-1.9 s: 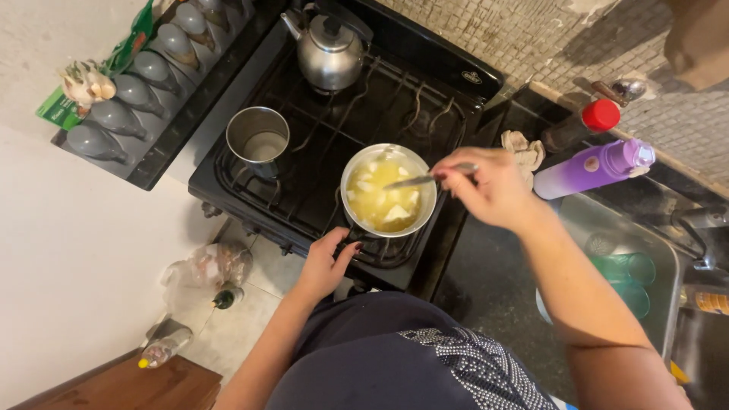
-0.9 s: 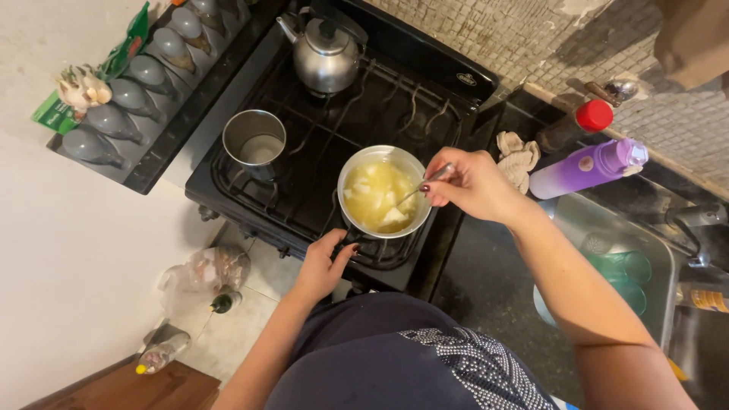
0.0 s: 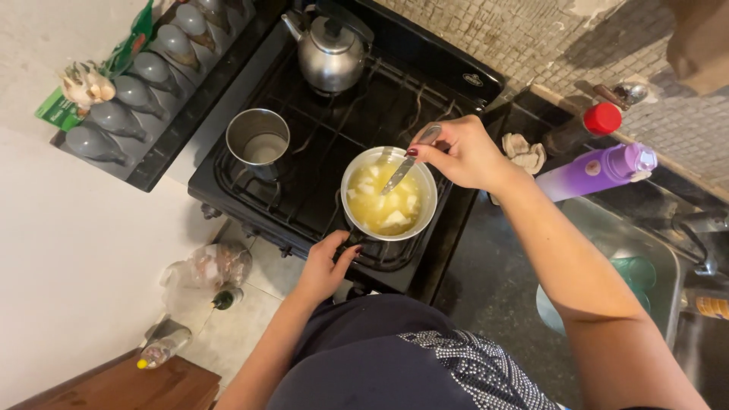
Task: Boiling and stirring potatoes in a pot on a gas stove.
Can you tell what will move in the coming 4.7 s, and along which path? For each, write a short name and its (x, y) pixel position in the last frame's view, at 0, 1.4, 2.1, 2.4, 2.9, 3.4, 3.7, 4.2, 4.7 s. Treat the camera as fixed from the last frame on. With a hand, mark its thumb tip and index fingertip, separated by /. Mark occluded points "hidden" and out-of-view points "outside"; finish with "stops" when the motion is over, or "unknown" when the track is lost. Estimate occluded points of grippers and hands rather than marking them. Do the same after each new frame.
metal spoon: (407, 164) (422, 182) (430, 197) (430, 194) (430, 191) (424, 182) (424, 198) (434, 180) (406, 181)
right hand: (414, 151)/(415, 148) (431, 176)/(426, 179) (436, 196)/(437, 192) (441, 189)/(445, 185) (441, 187)/(443, 184) (425, 170)/(424, 179) (426, 184)/(425, 199) (442, 159)/(438, 175) (411, 173)/(411, 186)

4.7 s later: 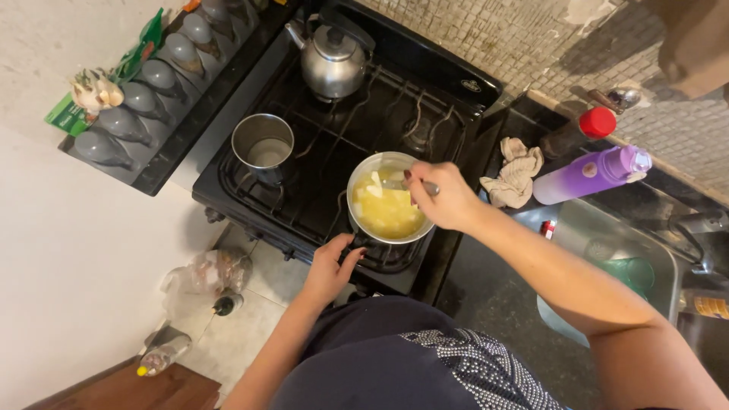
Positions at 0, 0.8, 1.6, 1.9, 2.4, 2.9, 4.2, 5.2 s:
metal spoon: (408, 186) (414, 209) (436, 163) (414, 180) (438, 198) (400, 181) (386, 157) (387, 187)
left hand: (362, 251)/(356, 243) (364, 248)/(354, 236) (364, 247)/(356, 238) (363, 249)/(356, 240) (361, 246)/(354, 238) (391, 202)/(386, 170) (383, 151)/(386, 151) (390, 189)/(394, 185)
right hand: (412, 178)/(412, 190) (413, 200)/(420, 213) (449, 157)/(449, 167) (425, 193)/(419, 186) (442, 197)/(440, 197) (399, 190)/(401, 185) (470, 301)/(496, 291) (472, 301)/(497, 291)

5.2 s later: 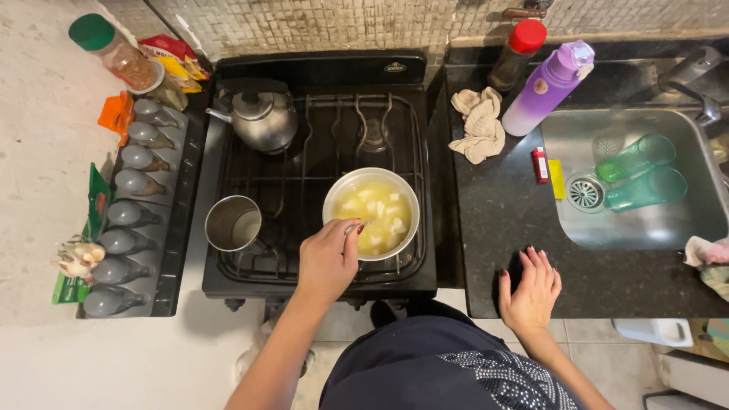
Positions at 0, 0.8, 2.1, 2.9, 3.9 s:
metal spoon: (351, 229) (354, 197) (359, 191) (322, 241) (338, 247)
left hand: (354, 229)/(356, 223) (355, 197)/(357, 195) (362, 193)/(366, 190) (301, 249)/(307, 241) (322, 263)/(325, 250)

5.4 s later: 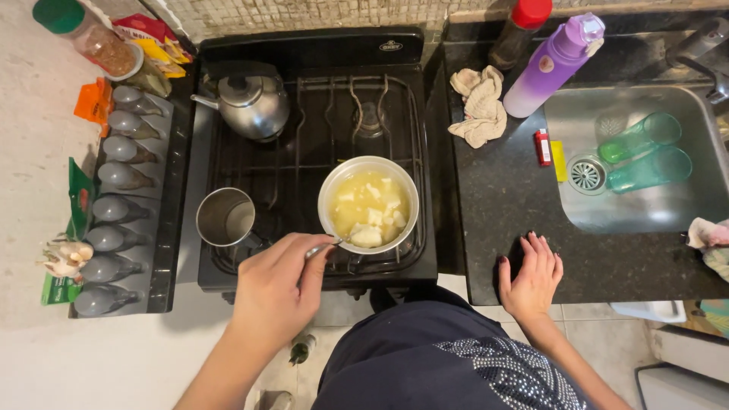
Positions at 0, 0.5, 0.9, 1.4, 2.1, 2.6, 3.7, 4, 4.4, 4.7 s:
metal spoon: (336, 241) (339, 228) (347, 219) (360, 210) (344, 204) (405, 178) (372, 190) (371, 196) (375, 228) (337, 221)
left hand: (326, 251)/(329, 242) (339, 226)/(341, 220) (351, 217)/(352, 214) (373, 219)/(362, 211) (361, 276)/(351, 272) (369, 277)/(359, 271) (350, 278)/(348, 279) (358, 276)/(355, 278) (360, 275)/(360, 274) (360, 276)/(361, 273)
right hand: (503, 260)/(524, 238) (503, 261)/(524, 237) (503, 260)/(524, 238) (472, 228)/(480, 196) (333, 201)/(341, 196) (409, 174)/(406, 174) (369, 198)/(372, 195) (365, 204)/(367, 198) (370, 231)/(377, 231) (324, 229)/(336, 231)

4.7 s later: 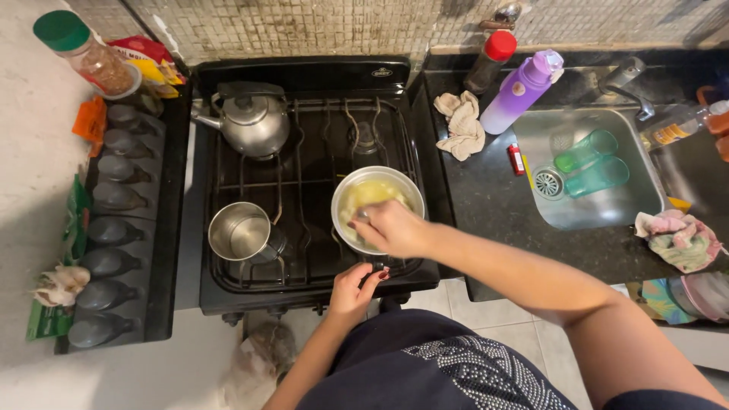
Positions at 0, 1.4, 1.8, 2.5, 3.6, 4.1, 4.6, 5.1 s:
metal spoon: (364, 216) (393, 195) (413, 192) (410, 190) (387, 174) (399, 182) (417, 215) (374, 200)
right hand: (353, 225)/(363, 227) (387, 191)/(390, 196) (418, 182)/(416, 193) (408, 188)/(409, 192) (406, 169)/(391, 169) (412, 187)/(402, 187) (421, 218)/(415, 214) (389, 199)/(379, 195)

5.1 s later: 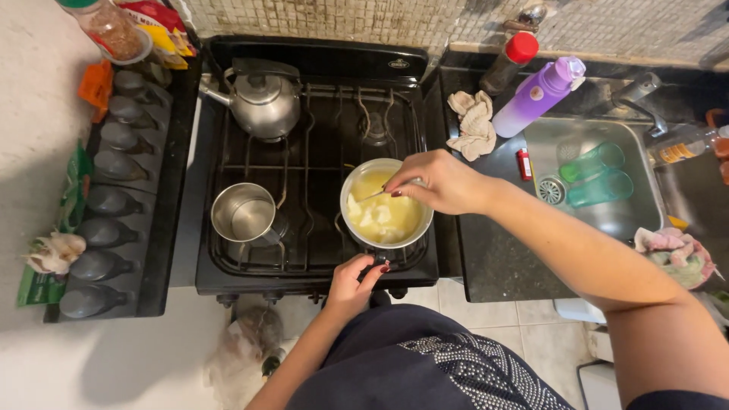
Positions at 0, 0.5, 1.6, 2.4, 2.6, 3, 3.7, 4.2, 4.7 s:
metal spoon: (385, 191) (455, 193) (390, 175) (419, 188) (405, 190) (407, 188) (412, 175) (414, 194) (424, 206)
right hand: (401, 192)/(391, 187) (475, 183)/(471, 176) (403, 180)/(396, 173) (431, 192)/(425, 187) (414, 189)/(407, 186) (418, 186)/(413, 182) (416, 181)/(411, 177) (427, 202)/(420, 196) (429, 203)/(425, 199)

